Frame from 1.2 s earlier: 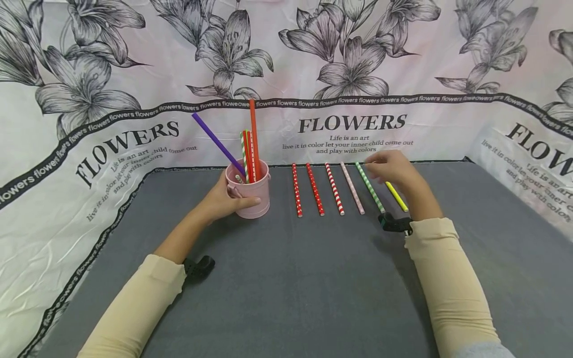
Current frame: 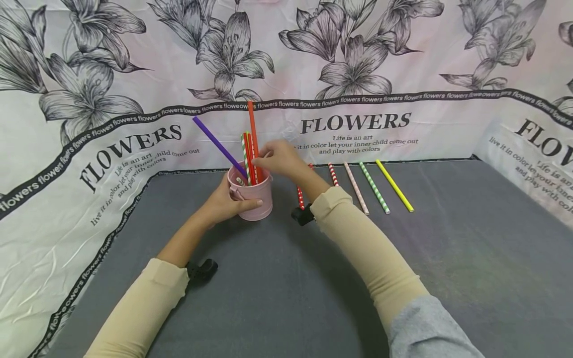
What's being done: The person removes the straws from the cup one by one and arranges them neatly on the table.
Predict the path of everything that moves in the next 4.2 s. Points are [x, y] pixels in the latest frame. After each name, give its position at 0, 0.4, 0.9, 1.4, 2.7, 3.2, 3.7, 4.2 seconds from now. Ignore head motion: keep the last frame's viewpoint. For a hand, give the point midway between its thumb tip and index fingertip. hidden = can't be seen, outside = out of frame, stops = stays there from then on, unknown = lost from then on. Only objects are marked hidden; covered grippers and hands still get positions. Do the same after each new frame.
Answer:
orange plastic straw: [255, 147] [255, 144] [257, 147] [274, 122] [294, 119] [311, 139] [338, 152] [372, 156]
right hand: [261, 163] [262, 164] [264, 173] [270, 143] [301, 126] [316, 140] [342, 151] [375, 155]

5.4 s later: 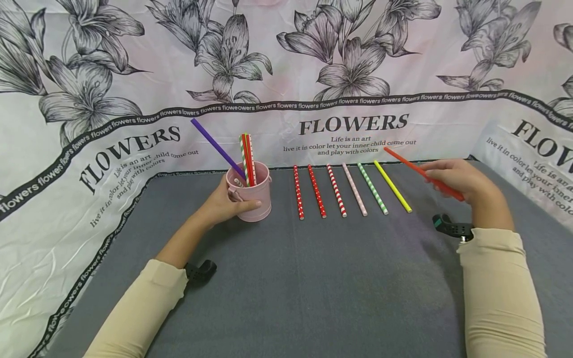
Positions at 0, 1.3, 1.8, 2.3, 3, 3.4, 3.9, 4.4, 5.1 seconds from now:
orange plastic straw: [424, 174] [420, 194] stops
right hand: [423, 171] [426, 195] [426, 197] [425, 196] [423, 196] [423, 196] [422, 194] [408, 176] [325, 159]

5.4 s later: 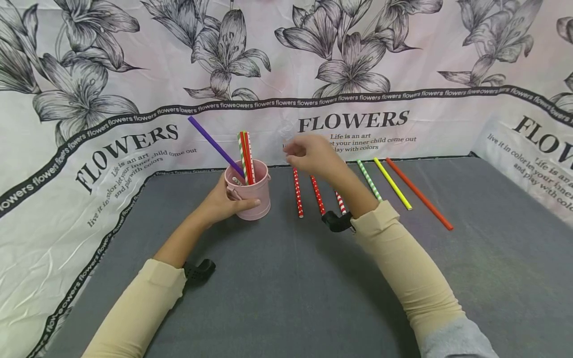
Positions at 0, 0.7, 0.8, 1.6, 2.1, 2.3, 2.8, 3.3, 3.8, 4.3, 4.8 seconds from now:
purple plastic straw: [221, 152] [222, 152] [221, 151] [218, 154] [228, 141] [234, 132] [245, 125] [255, 107] [266, 100] [279, 126] [302, 151]
right hand: [291, 157] [245, 169] [244, 170] [242, 176] [243, 169] [243, 162] [248, 157] [252, 142] [267, 135] [289, 145] [312, 162]

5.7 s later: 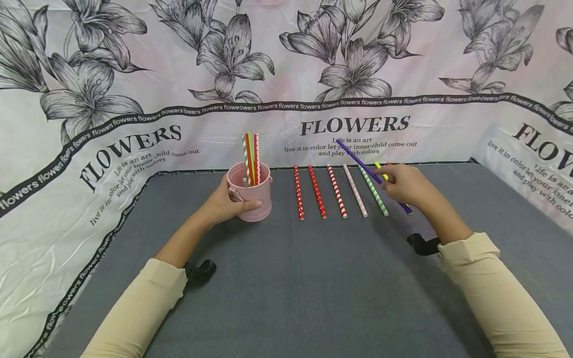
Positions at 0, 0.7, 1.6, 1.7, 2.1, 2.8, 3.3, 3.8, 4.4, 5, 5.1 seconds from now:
purple plastic straw: [373, 176] [414, 189] hidden hidden hidden [433, 197] stops
right hand: [380, 179] [420, 191] unknown

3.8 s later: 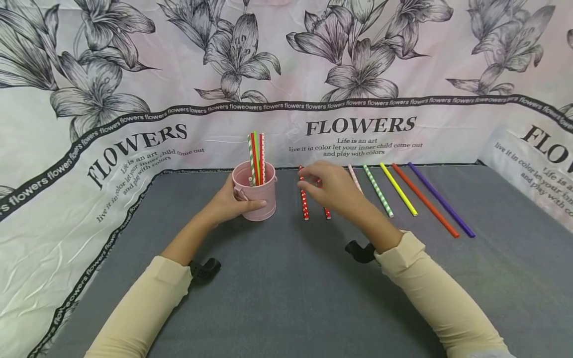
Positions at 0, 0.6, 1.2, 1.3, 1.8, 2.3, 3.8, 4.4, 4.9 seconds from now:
dark green striped paper straw: [251, 181] [251, 181] [252, 176] [253, 172] [260, 166] [275, 145] [317, 224] [316, 261] [314, 274]
right hand: [302, 182] [256, 186] [256, 181] [258, 178] [268, 164] [285, 142] [312, 186] [308, 227] [311, 250]

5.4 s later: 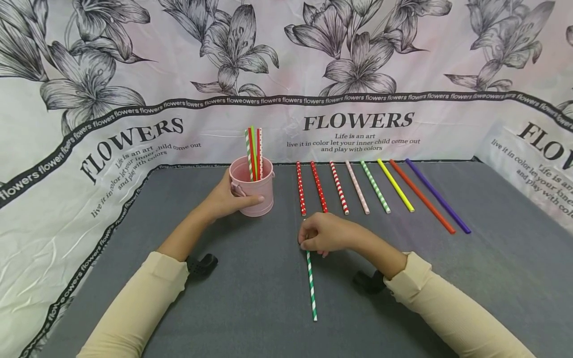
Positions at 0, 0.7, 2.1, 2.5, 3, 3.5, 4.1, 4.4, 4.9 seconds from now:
white paper straw with red dots: [260, 156] [260, 156] [263, 157] [265, 158] [267, 158] [271, 145] [286, 134] [283, 147] [283, 169]
right hand: [308, 246] [299, 219] [266, 159] [270, 172] [270, 163] [274, 146] [288, 133] [285, 140] [287, 152]

